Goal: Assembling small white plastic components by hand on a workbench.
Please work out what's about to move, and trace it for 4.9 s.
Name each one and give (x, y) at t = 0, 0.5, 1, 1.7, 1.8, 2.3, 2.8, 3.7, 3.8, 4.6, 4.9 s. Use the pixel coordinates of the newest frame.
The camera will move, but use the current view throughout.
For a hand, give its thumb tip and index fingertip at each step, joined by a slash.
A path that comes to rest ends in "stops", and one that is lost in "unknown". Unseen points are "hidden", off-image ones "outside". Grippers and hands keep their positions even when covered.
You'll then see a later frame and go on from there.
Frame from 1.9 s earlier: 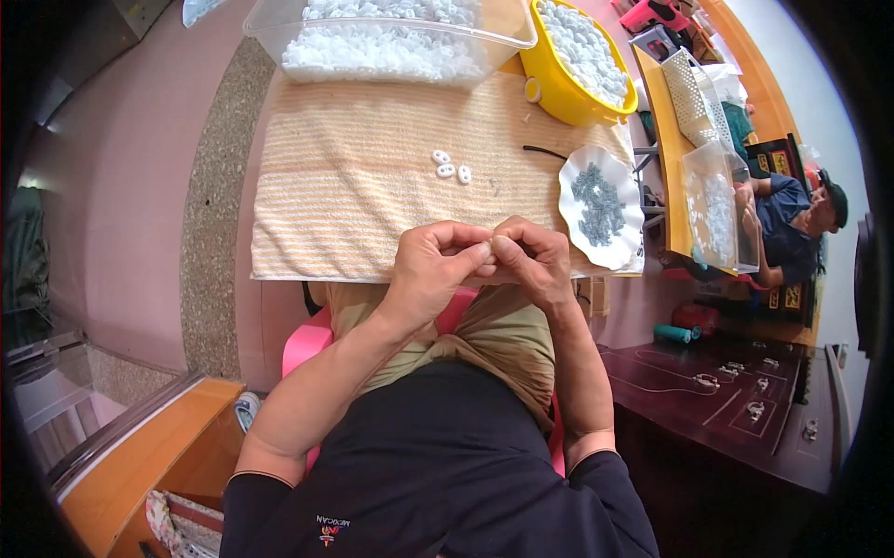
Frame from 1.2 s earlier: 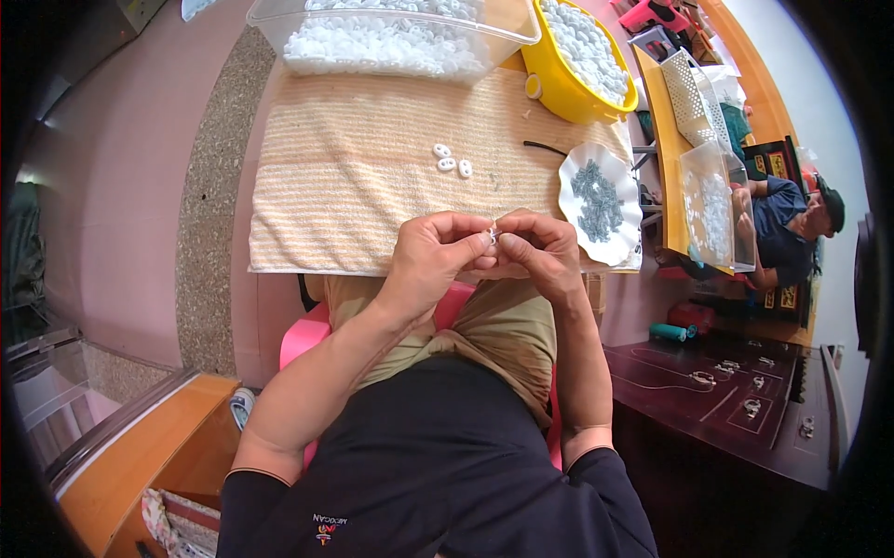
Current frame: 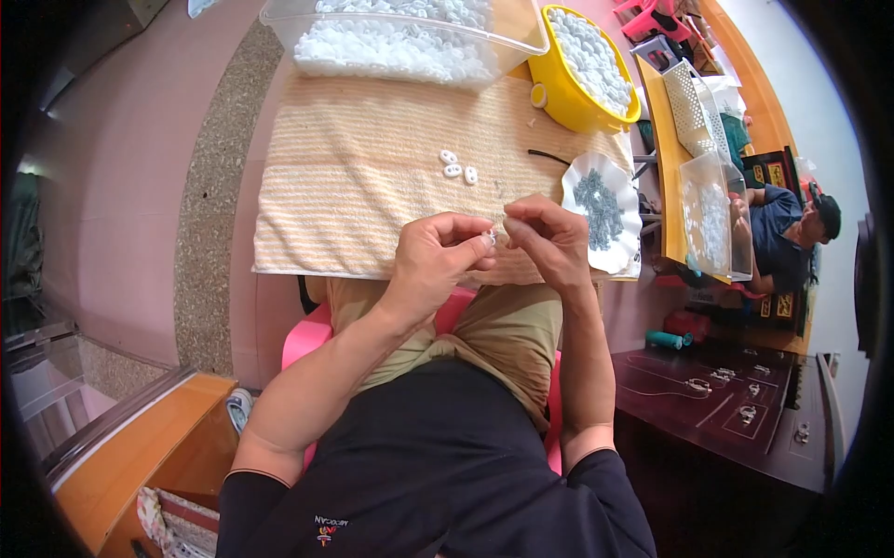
small white plastic insert: (490, 237) (475, 220) stops
white oval plastic housing: (471, 176) (470, 174) (487, 171) (494, 204) (495, 205) (498, 209) hidden hidden hidden hidden hidden
left hand: (489, 238)/(490, 228) (472, 222)/(474, 212) stops
right hand: (510, 224)/(507, 213) (484, 187)/(477, 174) (492, 174)/(488, 162) (497, 217)/(492, 192) (499, 217)/(493, 191) (504, 221)/(495, 192) (511, 228)/(507, 216) (512, 231)/(508, 221) (517, 237)/(504, 223) (500, 238)/(496, 228) (508, 237)/(501, 219)

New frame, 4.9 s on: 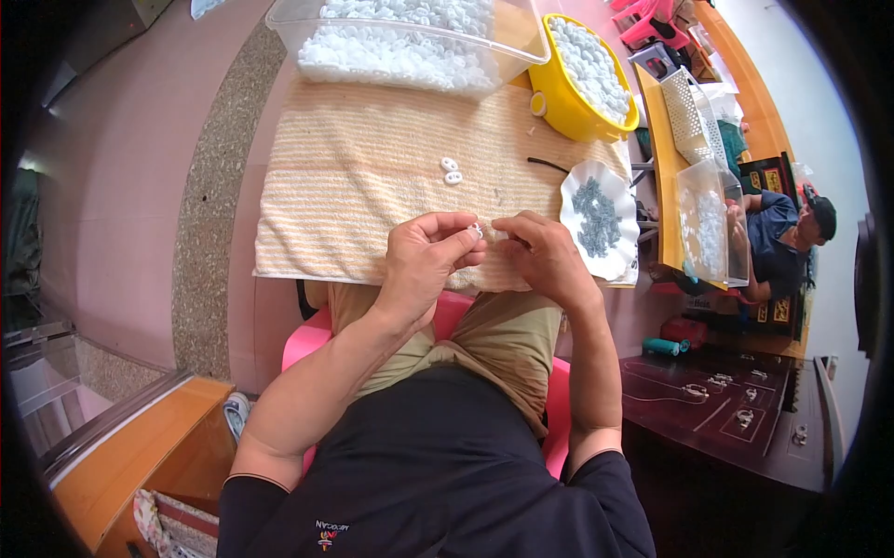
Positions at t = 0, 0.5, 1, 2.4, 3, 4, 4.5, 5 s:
small white plastic insert: (476, 230) (480, 233) (482, 238) (487, 245) (489, 247) (487, 248) (490, 246) (499, 249)
white oval plastic housing: hidden (502, 231) (497, 234) (500, 239) (497, 244) (496, 247) (499, 246) (507, 249)
left hand: (474, 231)/(476, 221) (475, 235)/(478, 226) (478, 239)/(481, 230) (483, 243)/(487, 237) (485, 247)/(488, 239) (484, 248)/(485, 241) (486, 245)/(486, 241) (493, 248)/(492, 247)
right hand: (507, 244)/(500, 226) (506, 241)/(499, 221) (500, 243)/(493, 221) (502, 249)/(494, 225) (499, 256)/(491, 232) (498, 259)/(489, 236) (500, 256)/(491, 233) (515, 261)/(503, 233)

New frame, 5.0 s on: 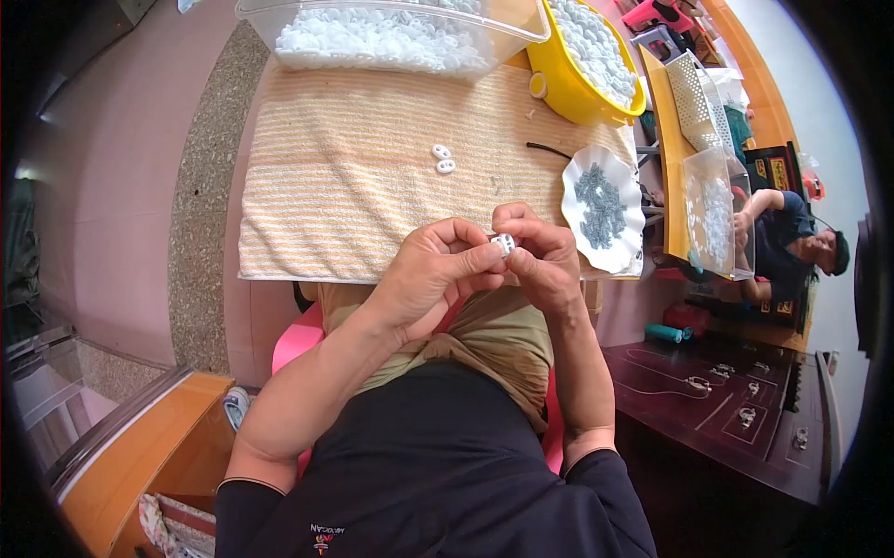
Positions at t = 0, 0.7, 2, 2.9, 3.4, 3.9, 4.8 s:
left hand: (489, 244)/(488, 242) (496, 259)/(493, 261) (487, 237)/(485, 242) (484, 232)/(483, 234) stops
right hand: (513, 258)/(500, 227) (507, 276)/(500, 241) (502, 152)/(501, 139) (465, 177)/(465, 168) (450, 160)/(448, 147) (455, 159)/(462, 148) (529, 181)/(530, 169)

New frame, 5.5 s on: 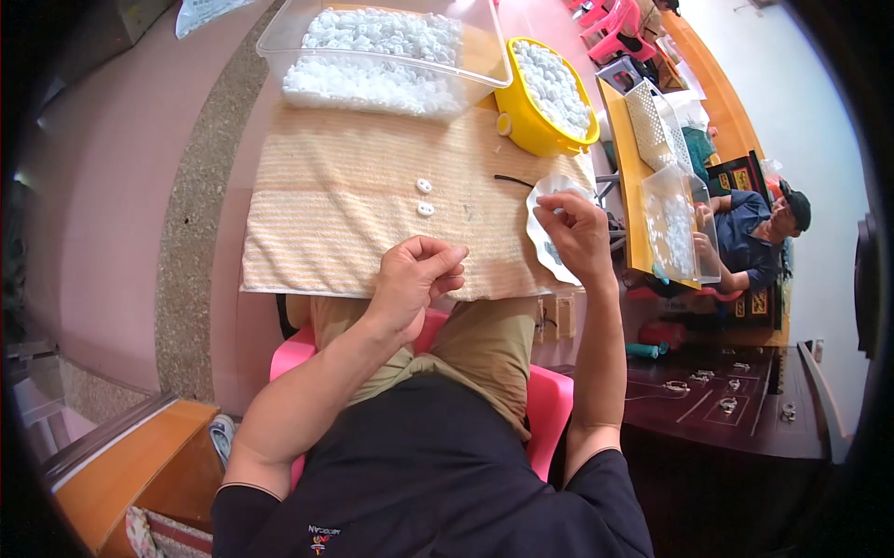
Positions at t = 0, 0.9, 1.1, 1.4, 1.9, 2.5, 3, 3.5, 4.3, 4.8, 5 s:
handful of white plastic parts: hidden hidden hidden hidden (421, 85) (448, 37) (430, 181) (433, 184) (419, 192) stops
right hand: (540, 211)/(541, 203) (427, 91)/(430, 93) (424, 97)/(413, 89) (420, 109)/(416, 98) (416, 91)/(424, 97) (435, 25)/(433, 32) (423, 183)/(423, 186) (426, 194)/(420, 186) (428, 185)/(423, 176) (452, 193)/(448, 179) (450, 198)/(446, 184)

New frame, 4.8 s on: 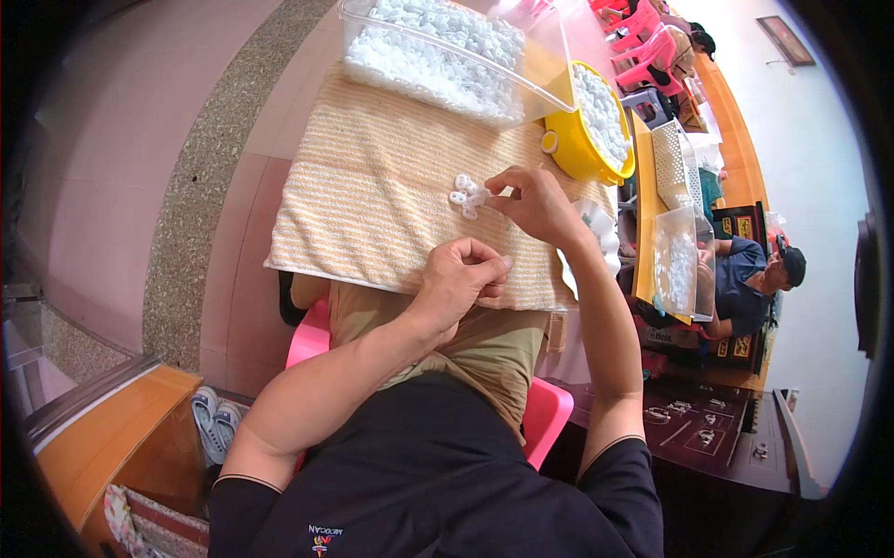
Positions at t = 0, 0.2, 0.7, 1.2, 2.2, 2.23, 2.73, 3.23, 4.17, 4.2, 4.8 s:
small white plastic insert: hidden (480, 198) (481, 200) (482, 199) (501, 259) (501, 260) (498, 253) (498, 253) (496, 254) stops
tiny metal spring: hidden hidden hidden hidden (510, 220) (510, 220) (510, 220) (509, 221) (508, 251) stops
left hand: (508, 259)/(499, 263) (508, 260)/(498, 263) (508, 260)/(498, 262) (508, 260)/(498, 262) (498, 249)/(500, 250) (497, 249)/(499, 249) (494, 248)/(490, 244) (494, 249)/(492, 244) (495, 258)/(496, 249) stops
right hand: (495, 201)/(492, 186) (491, 205)/(488, 191) (492, 204)/(488, 194) (493, 201)/(494, 191) (505, 266)/(503, 250) (505, 268)/(503, 251) (520, 243)/(523, 233) (513, 230)/(514, 222) (503, 255)/(500, 254) (503, 255)/(501, 254) (507, 262)/(503, 262)

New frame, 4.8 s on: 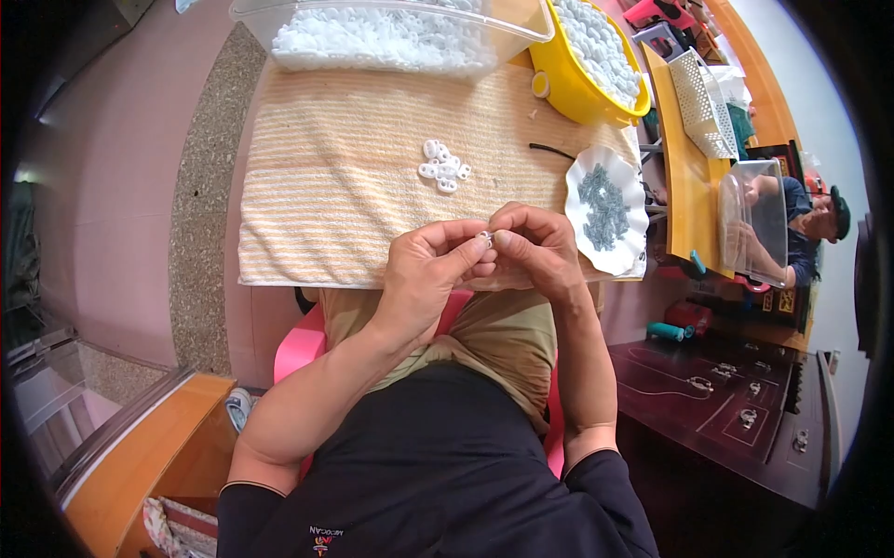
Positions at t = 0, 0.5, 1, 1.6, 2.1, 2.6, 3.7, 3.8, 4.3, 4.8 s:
right hand: (499, 238)/(496, 237) (501, 238)/(496, 239) (499, 239)/(494, 240) (494, 239)/(492, 242) (492, 239)/(491, 245) (501, 233)/(489, 232) (497, 237)/(493, 242) (497, 237)/(494, 241) (508, 216)/(503, 212) (461, 180)/(459, 159)

